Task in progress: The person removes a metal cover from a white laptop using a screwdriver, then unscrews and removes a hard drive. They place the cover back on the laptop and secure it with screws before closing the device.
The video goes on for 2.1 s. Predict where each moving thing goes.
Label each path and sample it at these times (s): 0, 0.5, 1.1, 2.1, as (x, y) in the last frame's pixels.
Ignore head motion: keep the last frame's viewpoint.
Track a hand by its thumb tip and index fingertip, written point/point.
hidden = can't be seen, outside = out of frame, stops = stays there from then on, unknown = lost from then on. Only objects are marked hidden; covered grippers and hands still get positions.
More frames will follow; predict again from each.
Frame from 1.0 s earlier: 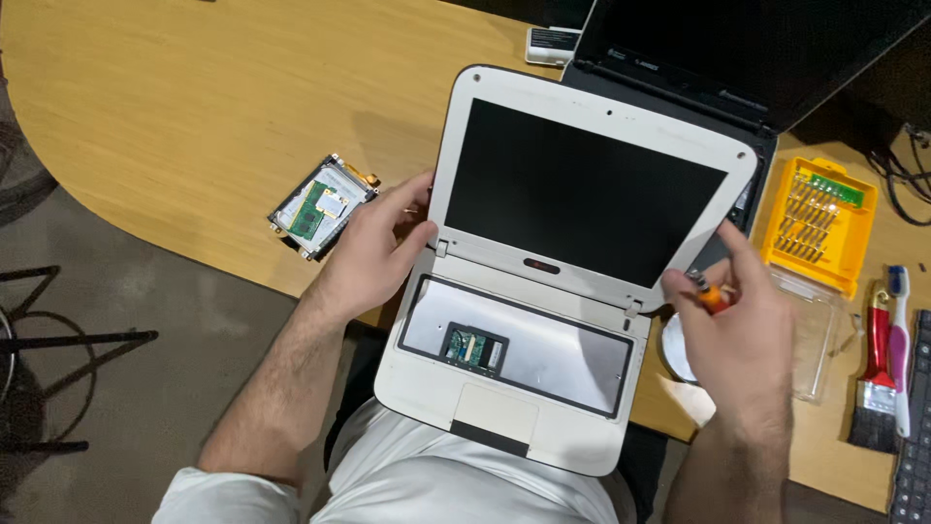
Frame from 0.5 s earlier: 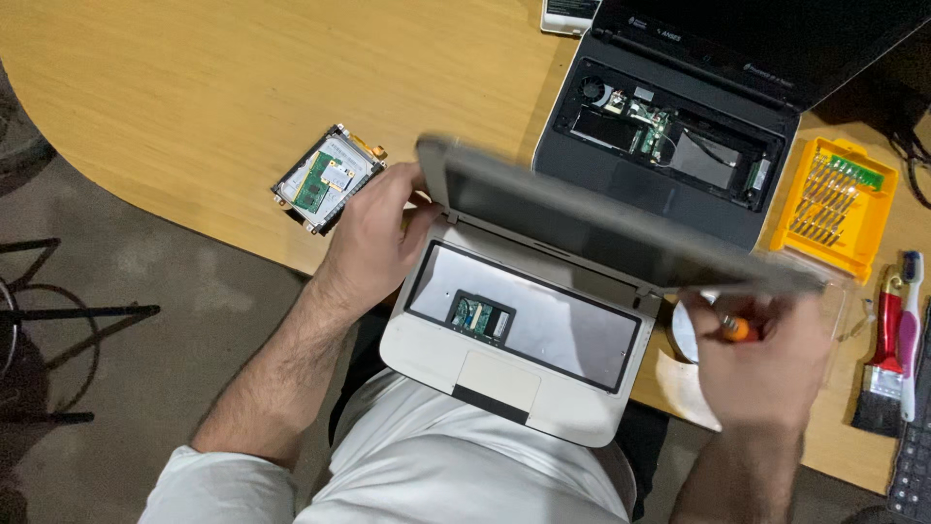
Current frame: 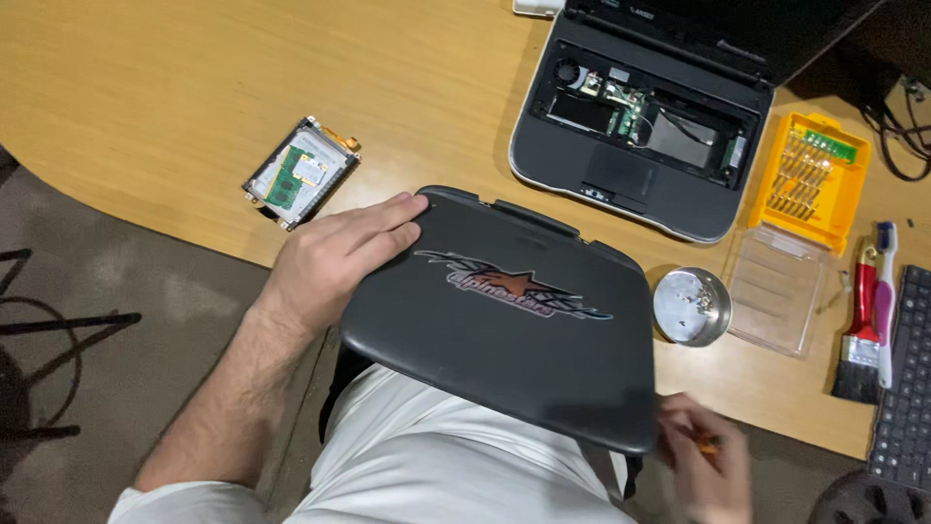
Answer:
white and dark gray laptop: (506, 313) (503, 311) (439, 243) (492, 282)
orange-handled screwdriver: (706, 442) (637, 423) (574, 394) (622, 397)
left hand: (397, 237)/(418, 226) (392, 278)/(419, 264) (447, 377)/(398, 281) (462, 376)/(433, 418)
right hand: (669, 429)/(653, 419) (584, 413)/(586, 391) (528, 373)/(501, 332) (602, 361)/(584, 331)

